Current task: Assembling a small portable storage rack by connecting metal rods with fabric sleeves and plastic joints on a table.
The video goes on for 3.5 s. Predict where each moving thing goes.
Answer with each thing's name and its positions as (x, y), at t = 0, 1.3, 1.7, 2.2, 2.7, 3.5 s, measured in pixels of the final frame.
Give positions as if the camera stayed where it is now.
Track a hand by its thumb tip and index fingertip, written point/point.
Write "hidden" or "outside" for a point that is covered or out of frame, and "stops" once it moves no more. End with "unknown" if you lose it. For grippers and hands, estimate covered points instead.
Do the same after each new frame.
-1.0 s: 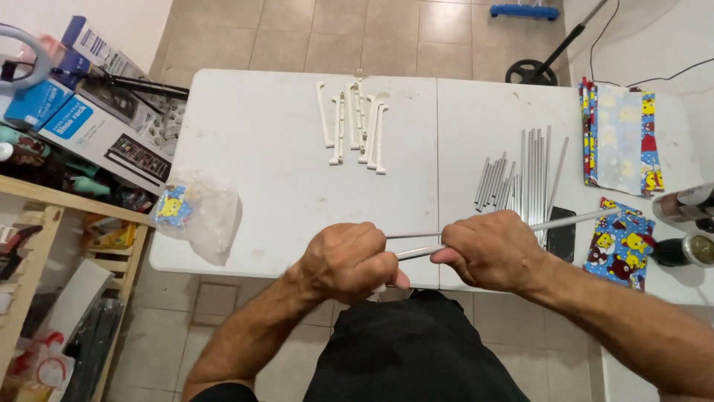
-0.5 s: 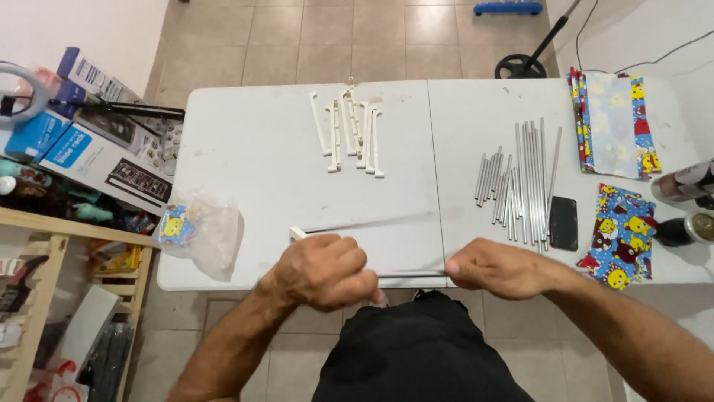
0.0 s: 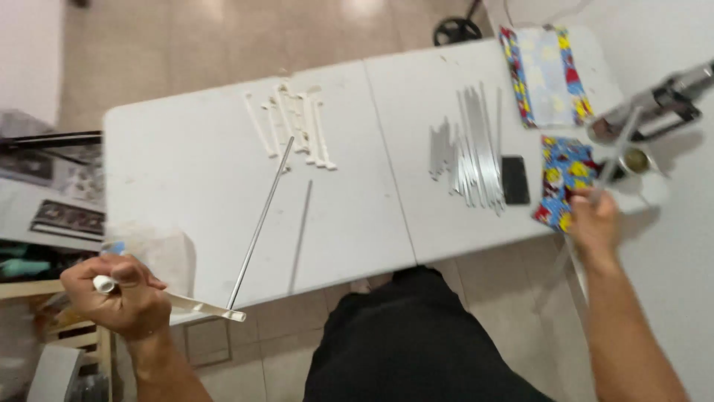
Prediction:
white plastic rack connector: (173, 300) (375, 245) (342, 201) (323, 263) (225, 249) (281, 272)
long metal rod: (260, 223) (479, 227) (462, 250) (423, 272) (432, 214) (477, 158)
left hand: (122, 263)/(117, 265) (340, 196)/(328, 209) (359, 224)/(353, 222) (333, 255)/(322, 247) (230, 263)/(238, 272) (287, 298)/(287, 309)
right hand: (574, 199)/(575, 197) (515, 136)/(505, 140) (476, 254)/(494, 261) (435, 272)/(463, 288) (451, 222)/(465, 221) (478, 190)/(491, 186)

